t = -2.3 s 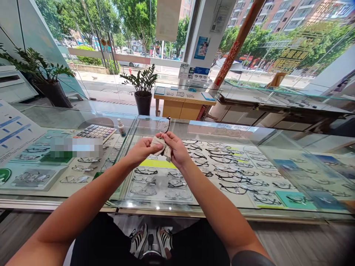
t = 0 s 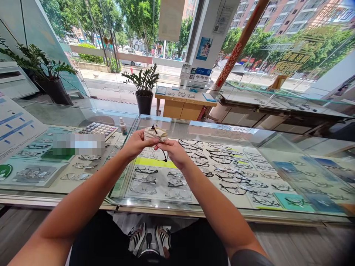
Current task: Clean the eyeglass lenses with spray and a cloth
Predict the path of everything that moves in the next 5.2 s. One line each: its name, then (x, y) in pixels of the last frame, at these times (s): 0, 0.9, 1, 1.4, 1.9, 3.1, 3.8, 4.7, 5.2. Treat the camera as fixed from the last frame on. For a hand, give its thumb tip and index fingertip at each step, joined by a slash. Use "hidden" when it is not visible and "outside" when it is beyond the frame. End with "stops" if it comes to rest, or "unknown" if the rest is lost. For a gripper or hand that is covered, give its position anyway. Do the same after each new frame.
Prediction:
dark-framed eyeglasses: (159, 145) (158, 145) (158, 145) (155, 139) (157, 142) (157, 148) (158, 147) (174, 131) (172, 134)
beige cleaning cloth: (155, 134) (154, 135) (154, 135) (151, 131) (152, 133) (153, 137) (154, 136) (147, 132) (141, 136)
left hand: (160, 140)/(158, 138) (160, 137)/(158, 135) (160, 137)/(158, 136) (156, 130)/(154, 129) (160, 135)/(156, 132) (157, 132)/(154, 136) (157, 133)/(155, 135) (144, 129)/(143, 126) (158, 138)/(149, 131)
right hand: (156, 143)/(156, 148) (163, 135)/(164, 148) (163, 134)/(166, 150) (161, 137)/(162, 141) (154, 142)/(155, 145) (155, 146)/(154, 149) (156, 144)/(155, 148) (176, 130)/(174, 135) (173, 135)/(174, 141)

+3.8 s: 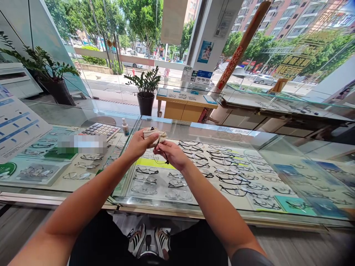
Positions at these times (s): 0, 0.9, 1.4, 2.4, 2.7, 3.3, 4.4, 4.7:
dark-framed eyeglasses: (159, 147) (175, 132) (173, 135) (169, 142) (170, 131) (178, 68) (180, 75) (180, 76)
beige cleaning cloth: (155, 137) (149, 133) (143, 136) (151, 141) (147, 134) (128, 90) (138, 93) (138, 92)
left hand: (159, 134)/(157, 136) (146, 130)/(144, 127) (159, 138)/(151, 132) (164, 145)/(158, 127) (165, 136)/(154, 113) (165, 85)/(136, 50) (169, 89)/(153, 60) (170, 94)/(153, 58)
right hand: (158, 144)/(157, 148) (177, 131)/(175, 136) (175, 136)/(175, 142) (172, 139)/(171, 148) (196, 110)/(178, 129) (191, 100)/(217, 64) (197, 96)/(207, 69) (196, 96)/(204, 71)

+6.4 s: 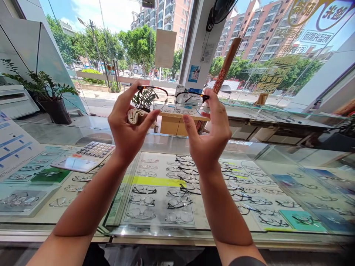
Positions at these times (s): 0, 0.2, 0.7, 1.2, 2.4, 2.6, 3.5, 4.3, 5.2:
dark-framed eyeglasses: (171, 100) (168, 101) (167, 103) (162, 103) (166, 108) (168, 108) (169, 109) (173, 108) (176, 117)
beige cleaning cloth: (138, 117) (141, 119) (140, 122) (142, 122) (144, 123) (144, 123) (145, 124) (149, 124) (150, 125)
left hand: (160, 116)/(139, 83) (159, 115)/(139, 84) (162, 119)/(132, 88) (164, 119)/(136, 87) (160, 119)/(134, 91) (162, 121)/(136, 94) (166, 122)/(142, 94) (165, 118)/(146, 90) (171, 124)/(160, 94)
right hand: (186, 116)/(204, 83) (183, 117)/(201, 84) (180, 118)/(195, 88) (174, 118)/(177, 97) (199, 115)/(196, 95) (198, 110)/(196, 96) (204, 110)/(200, 106) (206, 106)/(192, 102) (186, 113)/(176, 119)

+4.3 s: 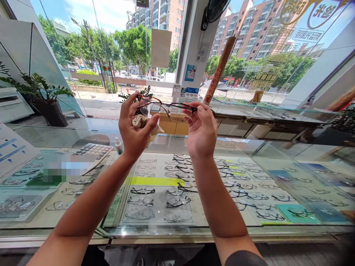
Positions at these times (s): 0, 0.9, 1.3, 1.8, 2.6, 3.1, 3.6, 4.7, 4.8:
dark-framed eyeglasses: (166, 108) (170, 117) (171, 127) (170, 126) (165, 114) (176, 142) (196, 196) hidden hidden
beige cleaning cloth: (143, 124) (145, 125) (149, 127) (148, 126) (151, 135) (157, 144) hidden hidden hidden
left hand: (160, 118)/(139, 91) (165, 124)/(154, 94) (167, 131)/(164, 102) (166, 131)/(163, 102) (170, 123)/(163, 125) (173, 145)/(166, 147) (191, 189)/(186, 193) (193, 192)/(188, 194) (192, 188)/(188, 191)
right hand: (198, 105)/(185, 102) (180, 112)/(171, 119) (171, 125)/(173, 124) (169, 126)/(171, 126) (168, 124)/(164, 125) (218, 131)/(213, 134) (253, 176)/(252, 174) stops

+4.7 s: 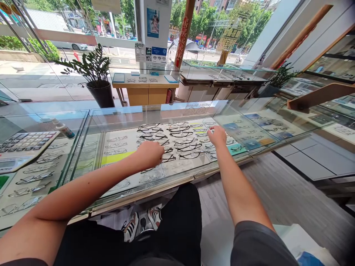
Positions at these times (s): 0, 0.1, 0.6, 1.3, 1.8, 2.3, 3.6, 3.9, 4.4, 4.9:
dark-framed eyeglasses: hidden hidden hidden (105, 117) (106, 117) (107, 119) (114, 118) (114, 116) (107, 114) (115, 116)
beige cleaning cloth: hidden hidden hidden (82, 129) (76, 130) (76, 134) (86, 133) (86, 133) (73, 132) (81, 135)
left hand: (158, 155)/(155, 158) (157, 153)/(154, 156) (156, 146)/(154, 150) (101, 120)/(102, 123) (103, 120)/(106, 123) (105, 121)/(109, 123) (112, 124)/(114, 127) (110, 123)/(114, 125) (93, 113)/(97, 118) (109, 122)/(112, 124)
right hand: (209, 131)/(209, 130) (209, 131)/(209, 130) (209, 130)/(208, 130) (133, 103)/(133, 108) (111, 120)/(113, 123) (107, 122)/(112, 123) (118, 119)/(128, 105) (123, 118)/(124, 101) (130, 124)/(125, 111) (110, 130)/(108, 125)

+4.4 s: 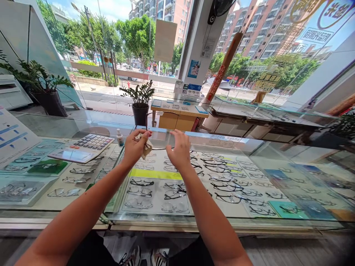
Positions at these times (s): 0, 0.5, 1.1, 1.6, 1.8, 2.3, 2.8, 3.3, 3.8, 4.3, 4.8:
dark-framed eyeglasses: (157, 133) (163, 137) (175, 132) (173, 133) (173, 133) (173, 133) (171, 133) (170, 134) (167, 135) (165, 137) (162, 140)
beige cleaning cloth: (145, 146) (149, 149) (150, 148) (151, 155) (155, 157) (152, 159) (146, 161) stops
small spray bottle: (120, 138) (120, 138) (120, 138) (120, 138) (120, 138) (120, 138) (120, 138) (118, 136) (123, 131) (132, 136) (141, 140)
left hand: (151, 132)/(149, 135) (160, 141)/(159, 143) (149, 139)/(154, 135) (155, 145)/(152, 148) (154, 146)/(155, 148) (153, 147)/(155, 149) (144, 150)/(147, 144) (128, 136)/(117, 130) (130, 133)/(124, 129) (127, 116)/(135, 137) (146, 128)/(145, 146)
right hand: (171, 146)/(169, 134) (156, 148)/(154, 143) (166, 140)/(165, 135) (166, 141)/(164, 135) (166, 141)/(164, 135) (166, 141)/(164, 135) (165, 142)/(163, 136) (165, 142)/(161, 138) (164, 141)/(160, 138) (160, 142)/(155, 141) (156, 145)/(151, 145)

